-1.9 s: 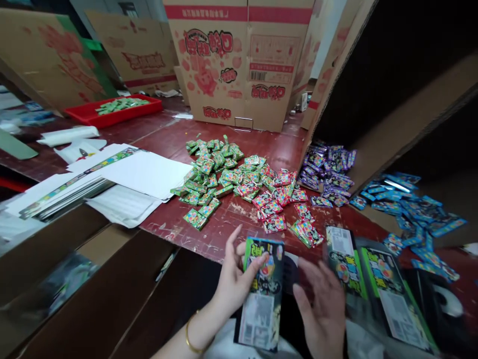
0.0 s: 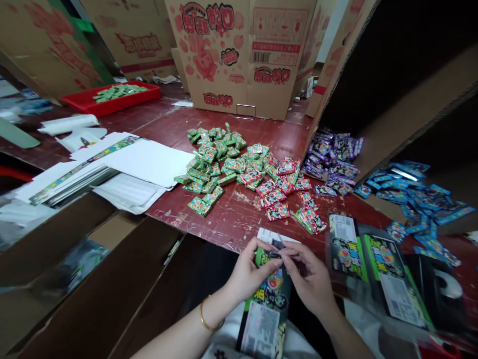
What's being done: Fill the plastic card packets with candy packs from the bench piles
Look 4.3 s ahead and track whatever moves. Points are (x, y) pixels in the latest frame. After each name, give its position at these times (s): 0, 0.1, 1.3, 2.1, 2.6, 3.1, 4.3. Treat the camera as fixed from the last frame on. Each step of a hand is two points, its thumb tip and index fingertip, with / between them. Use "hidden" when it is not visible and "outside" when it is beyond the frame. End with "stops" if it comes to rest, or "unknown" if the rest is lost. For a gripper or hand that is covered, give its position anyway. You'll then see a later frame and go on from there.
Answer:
green and black plastic card packet: (267, 303) (269, 302) (397, 248) (398, 275) (399, 283) stops
green and black plastic card packet: (347, 248) (347, 248) (347, 248) (347, 248) (343, 243) (360, 243) (326, 260)
right hand: (284, 255)/(284, 243) (285, 253)/(285, 244) (415, 257)/(396, 238) (391, 242)/(389, 236) (353, 222)/(353, 216) (359, 216)/(359, 216) (345, 256)/(340, 249)

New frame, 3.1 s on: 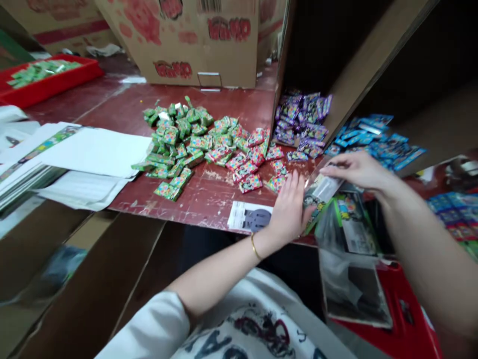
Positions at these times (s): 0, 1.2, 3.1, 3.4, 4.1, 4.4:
green and black plastic card packet: (317, 199) (276, 220) hidden hidden (236, 230) (234, 228)
blue candy pack: hidden hidden (329, 150) (326, 165) (286, 185) (297, 175)
left hand: (318, 214)/(308, 186) (263, 219)/(259, 211) unknown
right hand: (315, 175)/(318, 175) (289, 211)/(287, 206) (332, 138)/(331, 141) (340, 167)/(331, 161) (293, 179)/(298, 169) (292, 173)/(293, 164)

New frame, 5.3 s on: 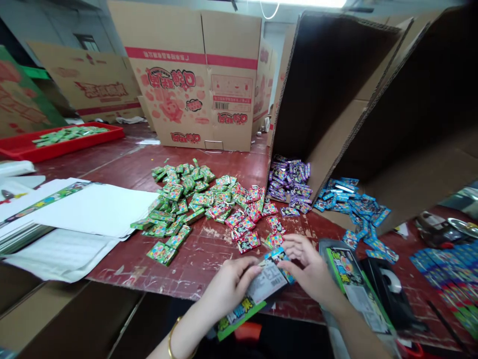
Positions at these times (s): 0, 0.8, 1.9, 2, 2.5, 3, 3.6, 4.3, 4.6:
green and black plastic card packet: (250, 297) (224, 285) (229, 282) (227, 283) (223, 287) (228, 274) (225, 273) (235, 302) (230, 296)
red candy pack: (276, 225) (275, 224) (301, 241) (299, 242) (302, 246) (291, 248) stops
purple candy pack: (290, 211) (290, 211) (290, 211) (290, 211) (290, 211) (287, 214) (300, 229) (272, 268) hidden
left hand: (262, 268)/(266, 275) (233, 252)/(238, 252) (234, 253)/(238, 254) (235, 253)/(239, 254) (232, 255)/(237, 257) (229, 249)/(235, 248) (233, 249)/(238, 249) (248, 266)/(249, 278) (246, 261)/(249, 268)
right hand: (280, 261)/(276, 253) (274, 229)/(279, 225) (301, 242)/(304, 232) (299, 246)/(298, 235) (303, 245)/(301, 243) (285, 217)/(280, 208) (300, 230)/(303, 227) (270, 257)/(263, 256) (266, 265)/(265, 267)

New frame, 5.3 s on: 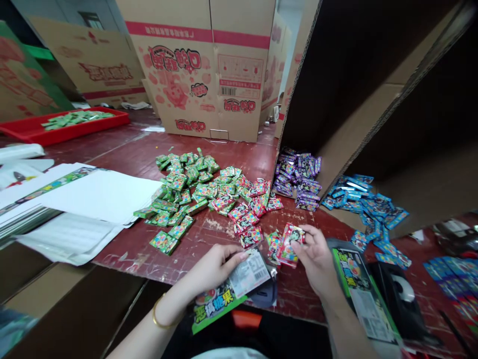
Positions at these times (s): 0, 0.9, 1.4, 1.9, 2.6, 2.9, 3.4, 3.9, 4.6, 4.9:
green and black plastic card packet: (230, 289) (236, 290) (235, 264) (234, 247) (195, 277) (198, 278) (210, 275) (212, 288) (229, 288) (235, 300)
red candy pack: (291, 244) (264, 253) hidden hidden (220, 236) hidden hidden hidden hidden hidden
blue candy pack: hidden hidden hidden (341, 209) (303, 243) stops
green candy pack: hidden hidden hidden hidden hidden (267, 199) (280, 222) (310, 253) (305, 252) (276, 250)
left hand: (247, 256)/(245, 269) (253, 255)/(255, 263) unknown
right hand: (295, 243)/(300, 227) (270, 265)/(268, 264) (311, 216)/(310, 218) (342, 202)/(337, 207) (305, 254)/(305, 245) (271, 208)/(273, 201) (283, 224)/(286, 213) (312, 259)/(315, 257) (315, 255)/(323, 248) (277, 260)/(274, 259)

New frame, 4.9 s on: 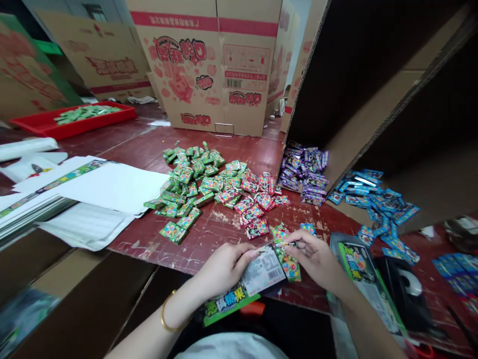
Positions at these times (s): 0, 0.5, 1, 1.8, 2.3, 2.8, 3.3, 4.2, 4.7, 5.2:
green and black plastic card packet: (243, 285) (249, 256) (204, 245) (195, 256) (197, 249) (207, 245) (208, 245) (199, 249) stops
green candy pack: (282, 239) (266, 225) (203, 228) (196, 240) (196, 239) (211, 231) (212, 231) (197, 236) stops
left hand: (258, 254)/(256, 268) (250, 232)/(255, 234) (197, 245)/(192, 232) (187, 252)/(191, 241) (192, 255)/(195, 243) (197, 246)/(197, 239) (199, 248)/(199, 240) (193, 252)/(190, 232) (188, 246)/(177, 244) (183, 246)/(181, 237)
right hand: (283, 249)/(281, 248) (278, 237)/(277, 224) (216, 235)/(204, 227) (204, 245)/(196, 239) (211, 240)/(200, 237) (256, 244)/(255, 244) (231, 237)/(225, 228) (214, 235)/(208, 235) (215, 236)/(209, 234) (218, 237)/(211, 235)

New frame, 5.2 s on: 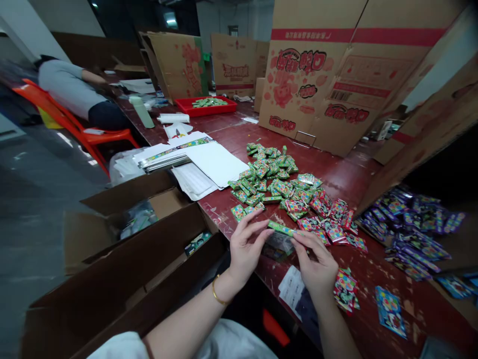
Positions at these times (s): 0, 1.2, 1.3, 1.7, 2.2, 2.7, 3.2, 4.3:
green and black plastic card packet: (279, 243) (278, 246) (278, 245) (276, 246) (276, 246) (274, 244) (269, 242) (287, 241)
green candy pack: (281, 228) (286, 232) (285, 231) (282, 232) (282, 231) (282, 227) (272, 222) (295, 231)
left hand: (269, 233)/(270, 224) (279, 215)/(280, 222) (276, 213)/(278, 223) (273, 215)/(274, 223) (276, 221)/(272, 221) (275, 223)/(271, 222) (270, 231)/(275, 215) (283, 237)/(284, 233)
right hand: (297, 243)/(294, 237) (291, 250)/(291, 241) (290, 251)/(289, 243) (292, 250)/(289, 243) (292, 248)/(287, 241) (295, 244)/(291, 238) (282, 233)/(271, 227) (311, 270)/(309, 271)

